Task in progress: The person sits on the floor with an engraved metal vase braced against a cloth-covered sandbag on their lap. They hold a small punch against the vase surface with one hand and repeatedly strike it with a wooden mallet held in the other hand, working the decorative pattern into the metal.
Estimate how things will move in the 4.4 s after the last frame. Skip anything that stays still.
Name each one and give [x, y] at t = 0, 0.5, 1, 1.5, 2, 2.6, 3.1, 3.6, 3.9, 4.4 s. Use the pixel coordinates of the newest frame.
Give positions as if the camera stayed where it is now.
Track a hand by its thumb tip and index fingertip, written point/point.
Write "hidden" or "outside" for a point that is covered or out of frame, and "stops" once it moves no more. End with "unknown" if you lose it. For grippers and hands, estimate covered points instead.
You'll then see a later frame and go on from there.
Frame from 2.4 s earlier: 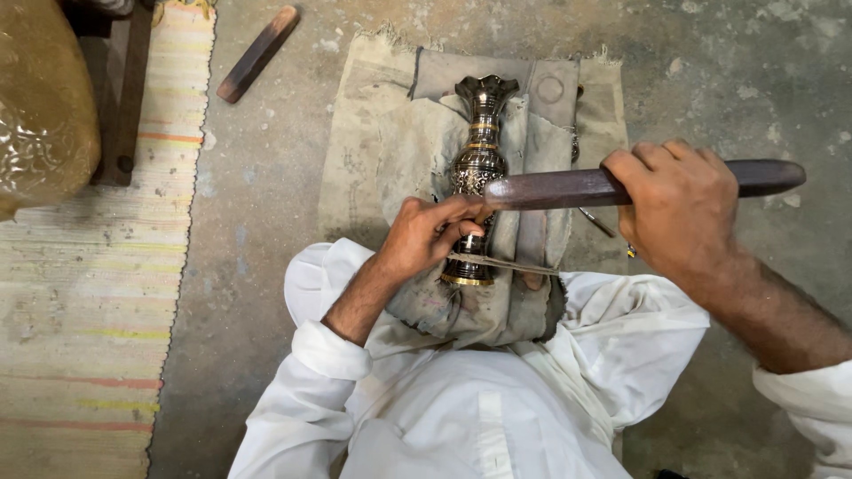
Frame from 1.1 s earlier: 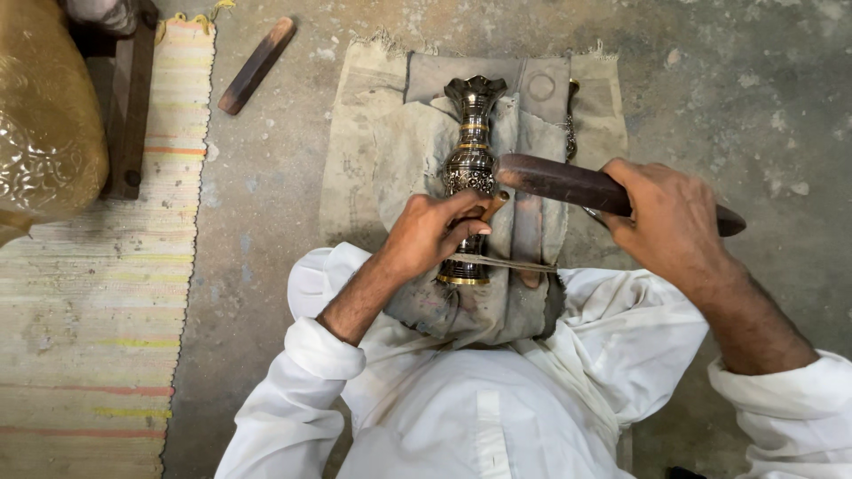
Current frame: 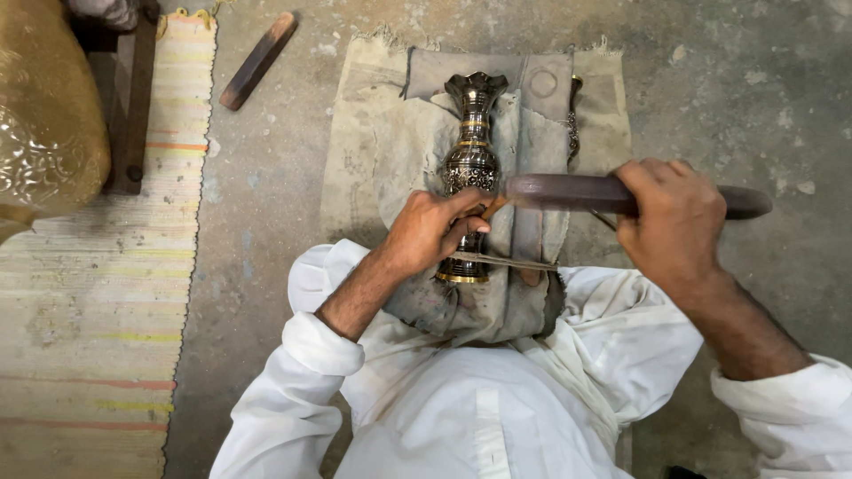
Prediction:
long dark wooden mallet stick: [636, 197] [632, 200] [640, 205] [587, 222] [637, 186] [630, 169] [628, 161] [627, 162] [623, 139] [599, 134]
small orange-brown punch: [490, 210] [493, 209] [483, 201] [492, 196] [491, 194] [487, 197] [476, 201] [474, 202] [468, 203] [461, 202]
left hand: [488, 227]/[487, 199] [487, 226]/[490, 200] [486, 218]/[490, 183] [490, 217]/[489, 187] [489, 215]/[486, 187] [483, 214]/[485, 181] [470, 214]/[479, 185] [470, 217]/[479, 185] [460, 215]/[472, 185] [457, 214]/[463, 188]
right hand: [610, 201]/[622, 180] [620, 211]/[625, 186] [621, 219]/[621, 191] [577, 241]/[595, 227] [621, 194]/[628, 172] [622, 180]/[638, 164] [618, 175]/[631, 154] [619, 170]/[623, 149] [611, 168]/[616, 137] [601, 155]/[599, 126]

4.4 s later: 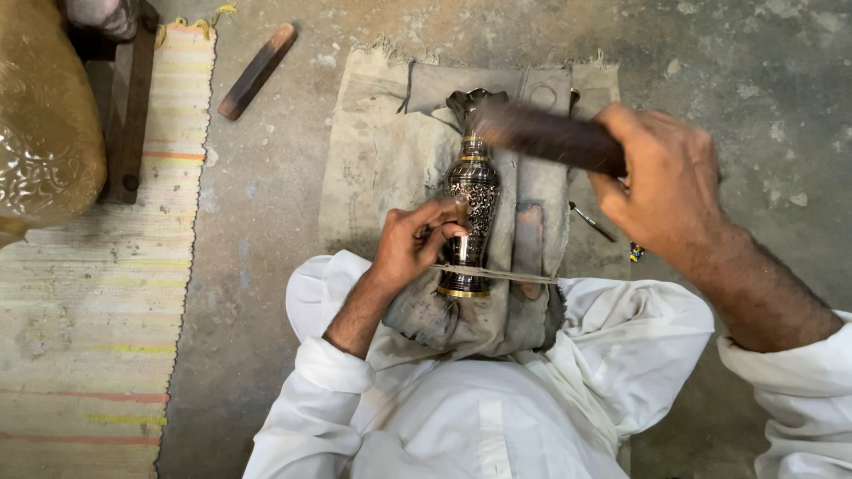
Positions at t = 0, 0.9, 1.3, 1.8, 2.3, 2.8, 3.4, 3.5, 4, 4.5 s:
long dark wooden mallet stick: [599, 149] [606, 207] [590, 271] [570, 270] [632, 218] [634, 204] [632, 207] [632, 193] [627, 175] [605, 172]
small orange-brown punch: [461, 214] [531, 284] [467, 256] [492, 229] [498, 225] [494, 226] [488, 227] [488, 228] [480, 229] [470, 233]
left hand: [457, 226]/[463, 200] [520, 306]/[531, 282] [476, 267]/[472, 247] [491, 245]/[492, 220] [494, 244]/[493, 221] [492, 244]/[491, 216] [484, 247]/[485, 216] [482, 247]/[483, 216] [473, 246]/[479, 216] [467, 243]/[472, 216]
right hand: [600, 170]/[598, 141] [582, 242]/[591, 226] [559, 283]/[568, 277] [545, 287]/[551, 276] [624, 231]/[627, 202] [621, 228]/[625, 199] [616, 215]/[631, 194] [615, 222]/[625, 195] [614, 204]/[616, 170] [606, 189]/[609, 166]

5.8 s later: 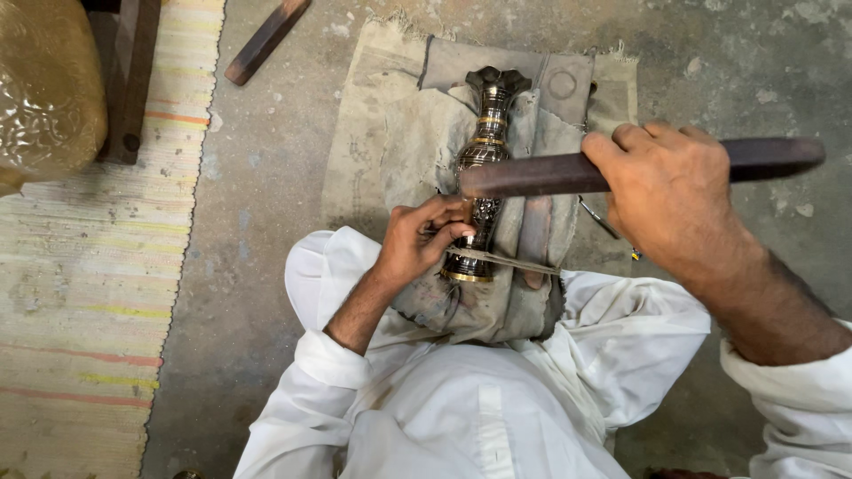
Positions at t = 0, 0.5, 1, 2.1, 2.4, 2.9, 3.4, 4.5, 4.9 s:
long dark wooden mallet stick: [642, 169] [608, 215] [650, 203] [637, 222] [643, 232] [650, 220] [639, 190] [642, 173] [651, 184]
small orange-brown punch: [465, 213] [496, 207] [505, 212] [510, 214] [510, 215] [499, 209] [480, 209] stops
left hand: [467, 227]/[463, 201] [489, 226]/[495, 197] [496, 228]/[503, 202] [503, 229]/[505, 209] [500, 229]/[505, 206] [493, 223]/[501, 195] [478, 224]/[484, 197] [469, 224]/[489, 197] [478, 221]/[489, 194]
right hand: [611, 170]/[604, 148] [595, 232]/[613, 220] [631, 220]/[643, 196] [626, 230]/[644, 207] [633, 240]/[641, 215] [633, 231]/[637, 201] [623, 200]/[624, 170] [630, 202]/[628, 166] [637, 188]/[639, 159]

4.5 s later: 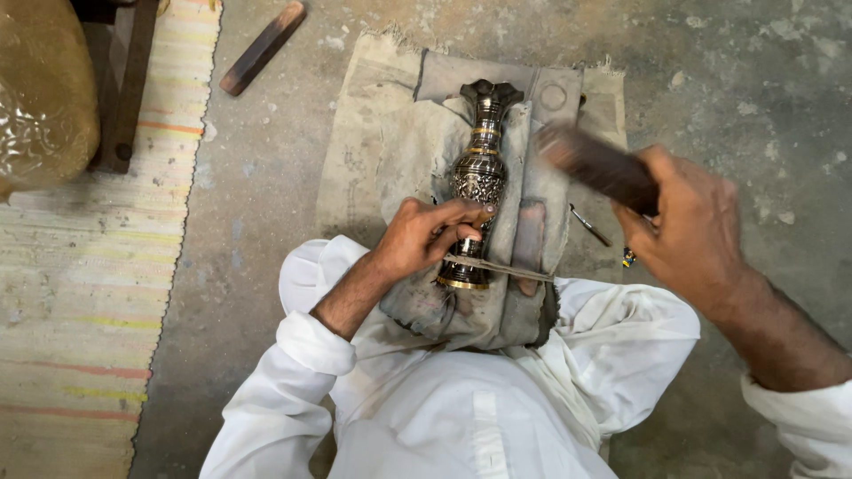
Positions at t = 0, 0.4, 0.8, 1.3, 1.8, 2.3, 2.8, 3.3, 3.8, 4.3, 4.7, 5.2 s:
long dark wooden mallet stick: [631, 182] [639, 193] [622, 223] [627, 227] [649, 199] [639, 195] [636, 199] [637, 196] [645, 191] [643, 176] [617, 151] [598, 238]
small orange-brown punch: [479, 217] [475, 214] [463, 186] [507, 205] [505, 204] [501, 206] [496, 206] [491, 207] [482, 208] [472, 205] [468, 207] [515, 285]
left hand: [464, 232]/[483, 206] [472, 230]/[483, 203] [472, 212]/[469, 179] [503, 223]/[503, 195] [499, 221]/[502, 192] [496, 224]/[498, 194] [490, 223]/[495, 195] [484, 223]/[490, 191] [475, 224]/[484, 191] [470, 225]/[475, 192] [462, 221]/[468, 191] [502, 297]/[515, 278]
right hand: [620, 211]/[618, 175] [626, 197]/[627, 169] [606, 240]/[612, 218] [603, 234]/[621, 219] [622, 217]/[641, 201] [621, 213]/[643, 200] [622, 206]/[642, 193] [625, 204]/[630, 180] [624, 198]/[621, 173] [618, 187]/[612, 161] [614, 183]/[610, 150] [566, 252]/[576, 242]

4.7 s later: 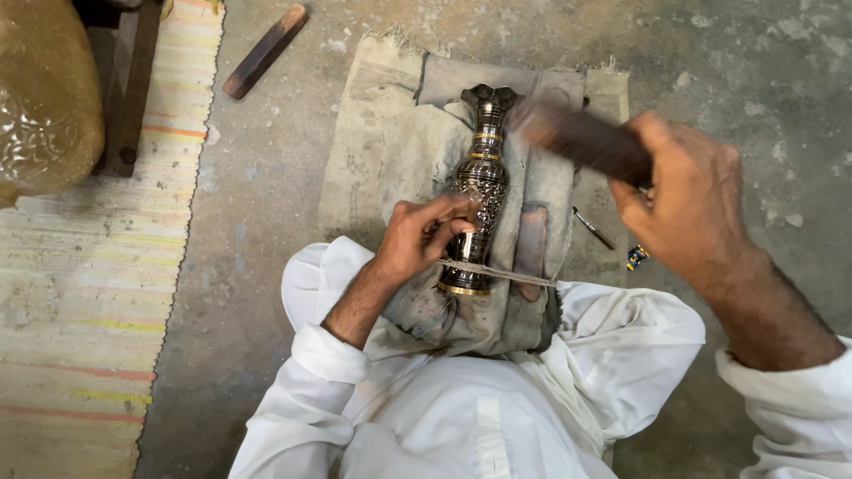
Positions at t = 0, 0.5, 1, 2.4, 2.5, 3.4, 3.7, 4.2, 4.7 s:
long dark wooden mallet stick: [620, 154] [601, 241] [583, 289] [632, 234] [631, 228] [646, 223] [646, 216] [642, 209] [639, 193]
small orange-brown punch: [470, 210] [517, 289] [513, 298] [503, 222] [502, 224] [496, 227] [491, 225] [482, 227] [473, 226]
left hand: [464, 225]/[470, 195] [505, 301]/[517, 282] [512, 303]/[528, 286] [498, 242]/[498, 216] [498, 242]/[496, 217] [491, 242]/[493, 213] [485, 245]/[488, 213] [476, 242]/[484, 208] [469, 240]/[472, 208]
right hand: [618, 187]/[613, 154] [569, 255]/[579, 245] [553, 286]/[560, 278] [621, 245]/[623, 209] [617, 237]/[627, 207] [626, 224]/[636, 205] [626, 224]/[627, 197] [617, 211]/[623, 190] [613, 203]/[610, 173]

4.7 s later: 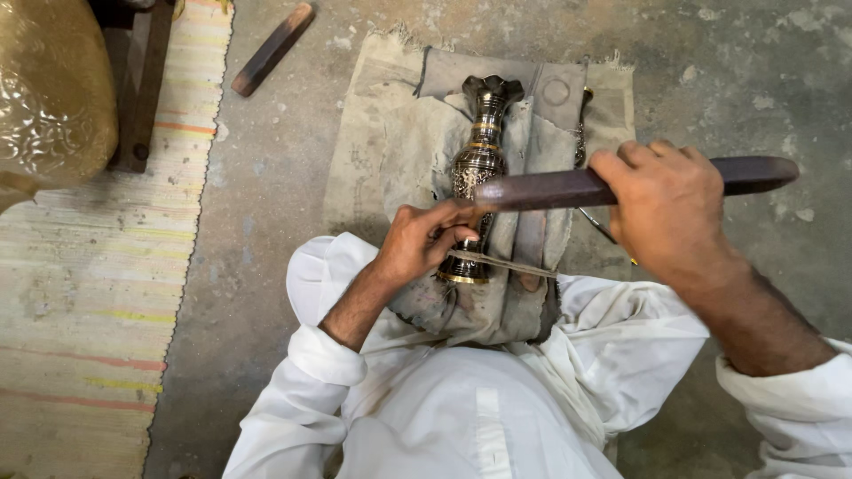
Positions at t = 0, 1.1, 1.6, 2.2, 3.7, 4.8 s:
long dark wooden mallet stick: [639, 184] [597, 228] [631, 181] [629, 168] [632, 206] [651, 187]
small orange-brown punch: [474, 218] [478, 211] [480, 208] [483, 207] [486, 205] [500, 209]
left hand: [470, 233]/[473, 200] [478, 227]/[483, 197] [481, 223]/[483, 193] [476, 224]/[484, 192] [485, 223]/[487, 192] [497, 227]/[496, 201]
right hand: [613, 194]/[610, 164] [572, 252]/[582, 234] [617, 190]/[614, 164] [613, 182]/[626, 165] [620, 219]/[622, 195] [620, 208]/[628, 183]

